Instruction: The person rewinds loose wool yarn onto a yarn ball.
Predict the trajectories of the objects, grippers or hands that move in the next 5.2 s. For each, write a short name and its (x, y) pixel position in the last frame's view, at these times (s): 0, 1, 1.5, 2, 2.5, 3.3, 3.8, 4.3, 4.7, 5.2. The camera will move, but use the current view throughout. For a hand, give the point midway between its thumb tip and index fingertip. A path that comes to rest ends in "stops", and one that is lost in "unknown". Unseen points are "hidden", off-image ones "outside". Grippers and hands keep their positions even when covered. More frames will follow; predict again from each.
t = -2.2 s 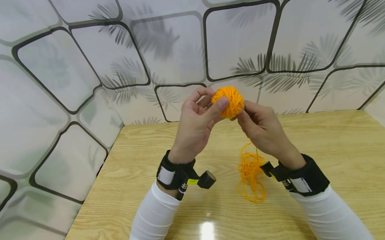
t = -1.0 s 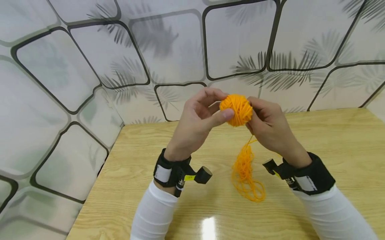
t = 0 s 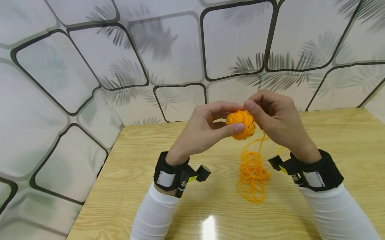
orange yarn ball with trailing strand: (241, 125) (229, 116) (238, 114) (220, 104) (238, 128) (222, 106) (245, 126) (224, 99) (236, 122) (240, 124)
left hand: (242, 119) (233, 111) (233, 108) (225, 101) (244, 125) (226, 102) (243, 121) (220, 94) (239, 118) (238, 118)
right hand: (246, 108) (243, 117) (243, 113) (237, 120) (248, 110) (234, 121) (247, 108) (233, 117) (243, 112) (239, 110)

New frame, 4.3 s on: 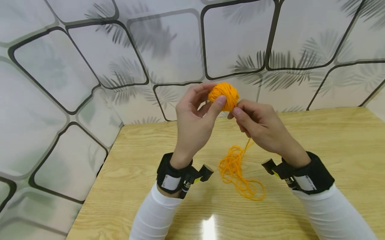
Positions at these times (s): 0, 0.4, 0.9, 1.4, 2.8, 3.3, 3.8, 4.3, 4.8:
orange yarn ball with trailing strand: (224, 97) (236, 122) (241, 124) (227, 97) (228, 109) (247, 120) (224, 98) (247, 127) (227, 93)
left hand: (221, 93) (239, 117) (238, 117) (227, 94) (234, 104) (241, 111) (222, 98) (244, 118) (225, 92)
right hand: (233, 116) (243, 111) (240, 108) (233, 116) (238, 120) (249, 104) (234, 116) (250, 104) (235, 115)

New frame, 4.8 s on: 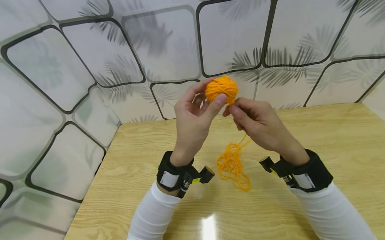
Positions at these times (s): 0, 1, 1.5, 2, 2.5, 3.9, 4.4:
orange yarn ball with trailing strand: (222, 91) (229, 97) (234, 103) (234, 99) (230, 101) (245, 117) (224, 102)
left hand: (220, 90) (226, 97) (235, 103) (228, 100) (231, 100) (236, 108) (224, 100)
right hand: (230, 113) (234, 112) (248, 107) (238, 111) (244, 111) (246, 102) (240, 110)

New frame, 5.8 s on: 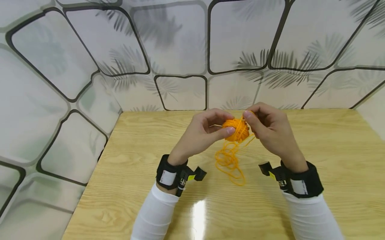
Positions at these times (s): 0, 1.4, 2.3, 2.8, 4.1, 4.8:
orange yarn ball with trailing strand: (236, 130) (242, 131) (236, 127) (242, 129) (227, 119) (237, 125)
left hand: (232, 124) (234, 125) (234, 122) (243, 127) (231, 115) (237, 120)
right hand: (244, 118) (246, 117) (246, 123) (248, 117) (234, 135) (248, 114)

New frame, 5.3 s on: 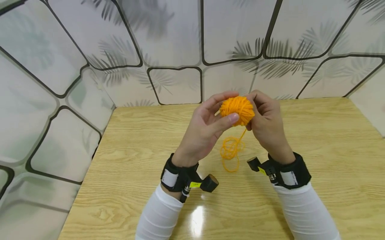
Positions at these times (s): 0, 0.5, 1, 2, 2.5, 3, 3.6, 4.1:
orange yarn ball with trailing strand: (237, 111) (224, 99) (225, 100) (231, 111) (231, 105) (221, 105) (221, 95) (233, 117)
left hand: (234, 105) (223, 98) (229, 101) (227, 104) (223, 103) (220, 105) (217, 99) (231, 118)
right hand: (243, 104) (223, 111) (227, 105) (225, 112) (228, 113) (233, 122) (230, 119) (252, 113)

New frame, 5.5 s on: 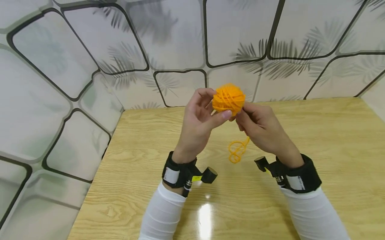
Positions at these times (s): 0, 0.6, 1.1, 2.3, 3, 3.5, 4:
orange yarn ball with trailing strand: (229, 101) (238, 119) (240, 111) (234, 107) (232, 106) (245, 114) (224, 98)
left hand: (222, 105) (234, 120) (238, 110) (233, 103) (234, 103) (240, 113) (224, 100)
right hand: (234, 115) (251, 112) (250, 103) (241, 110) (246, 115) (252, 106) (236, 123)

